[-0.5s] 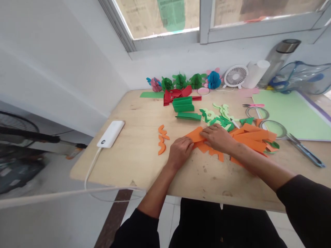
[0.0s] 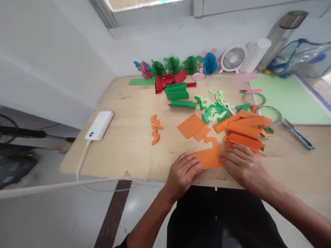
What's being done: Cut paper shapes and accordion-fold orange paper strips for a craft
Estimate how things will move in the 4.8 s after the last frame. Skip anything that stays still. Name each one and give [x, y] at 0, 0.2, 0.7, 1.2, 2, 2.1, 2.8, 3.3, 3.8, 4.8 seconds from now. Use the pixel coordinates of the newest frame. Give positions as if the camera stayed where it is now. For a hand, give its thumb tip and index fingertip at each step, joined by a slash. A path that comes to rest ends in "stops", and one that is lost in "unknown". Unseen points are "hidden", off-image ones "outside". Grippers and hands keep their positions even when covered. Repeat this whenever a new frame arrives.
left hand: [199, 168]/[204, 166] [205, 175]/[209, 174] [199, 167]/[202, 166] [197, 162]/[198, 162] [200, 171]/[205, 164] [208, 178]/[212, 167] [217, 186]/[215, 166] [216, 186]/[215, 167] stops
right hand: [225, 163]/[219, 162] [226, 172]/[221, 168] [224, 165]/[225, 168] [223, 162]/[219, 155] [221, 161]/[217, 158] [221, 162]/[217, 159] [220, 161]/[218, 157] [219, 161]/[218, 158] [219, 160]/[218, 158] [224, 163]/[220, 156]

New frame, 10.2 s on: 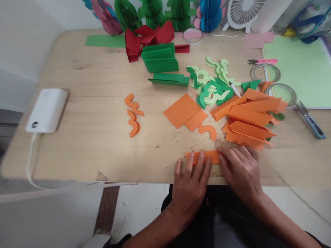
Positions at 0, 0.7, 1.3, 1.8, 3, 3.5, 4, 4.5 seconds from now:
orange paper piece: [204, 157] [205, 155] [207, 154] [204, 155] [202, 151] [232, 130] stops
orange paper piece: [196, 120] [196, 120] [196, 120] [196, 120] [198, 118] [194, 135] [201, 146] [215, 160]
orange paper piece: [182, 111] [182, 111] [182, 111] [182, 111] [182, 111] [178, 126] [188, 137] [192, 134]
left hand: [205, 177]/[210, 160] [204, 177]/[210, 161] [200, 177]/[207, 162] [189, 184]/[191, 165] [191, 132]/[192, 134] [178, 149]/[182, 150] [195, 163]/[197, 156] [185, 152]/[188, 137]
right hand: [221, 154]/[219, 153] [232, 176]/[225, 164] [219, 179]/[215, 165] [220, 179]/[215, 165] [220, 162]/[212, 156] [260, 147]/[257, 148] [206, 158]/[201, 154] [237, 179]/[231, 181]

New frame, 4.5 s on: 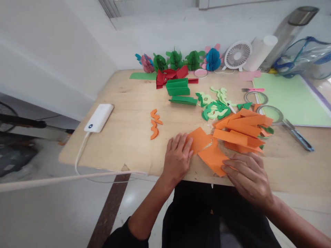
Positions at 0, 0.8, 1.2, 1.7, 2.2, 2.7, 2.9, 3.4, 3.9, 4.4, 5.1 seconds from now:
orange paper piece: [214, 158] [212, 171] [214, 166] [212, 163] stops
left hand: [191, 153]/[193, 141] [200, 176]/[205, 176] [202, 168]/[204, 167] [199, 163]/[200, 156] [198, 160]/[199, 155] [210, 187]/[214, 174] [210, 187]/[212, 172] [210, 186]/[212, 171] [210, 185]/[212, 170] [209, 185]/[211, 170] [213, 181]/[214, 166]
right hand: [229, 171]/[224, 172] [223, 183]/[217, 178] [224, 175]/[222, 177] [220, 165]/[226, 171] [221, 163]/[226, 169] [220, 160]/[225, 167] stops

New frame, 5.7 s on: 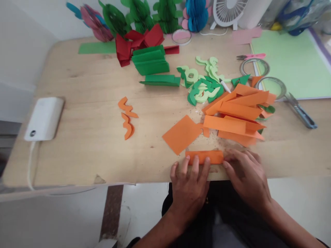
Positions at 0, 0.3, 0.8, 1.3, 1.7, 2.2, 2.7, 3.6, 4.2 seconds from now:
left hand: [207, 176]/[208, 160] [207, 176]/[209, 160] [206, 176]/[209, 160] [205, 176]/[208, 159] [205, 175]/[208, 159] [206, 175]/[209, 159] [205, 175]/[209, 158] [201, 173]/[207, 158] [200, 172]/[208, 159]
right hand: [225, 161]/[224, 157] [227, 167]/[221, 163] [222, 159]/[219, 159] [222, 157]/[219, 157] [223, 159]/[220, 158] [221, 157]/[220, 159] [221, 156]/[219, 157] [222, 160]/[219, 157] [225, 176]/[219, 166]

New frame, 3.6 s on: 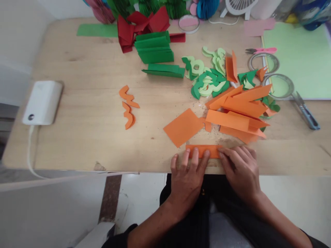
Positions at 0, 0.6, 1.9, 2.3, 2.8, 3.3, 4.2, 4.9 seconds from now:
left hand: [200, 167]/[207, 153] [199, 166]/[207, 153] [198, 167]/[206, 154] [181, 169]/[186, 153] [192, 170]/[198, 153] [197, 170]/[205, 158] [199, 170]/[202, 159] [183, 160]/[185, 148]
right hand: [222, 155]/[219, 153] [224, 172]/[219, 161] [218, 173]/[212, 161] [218, 173]/[213, 162] [219, 163]/[216, 151] [216, 162]/[210, 153] [217, 169]/[211, 155] [209, 155]/[212, 152]

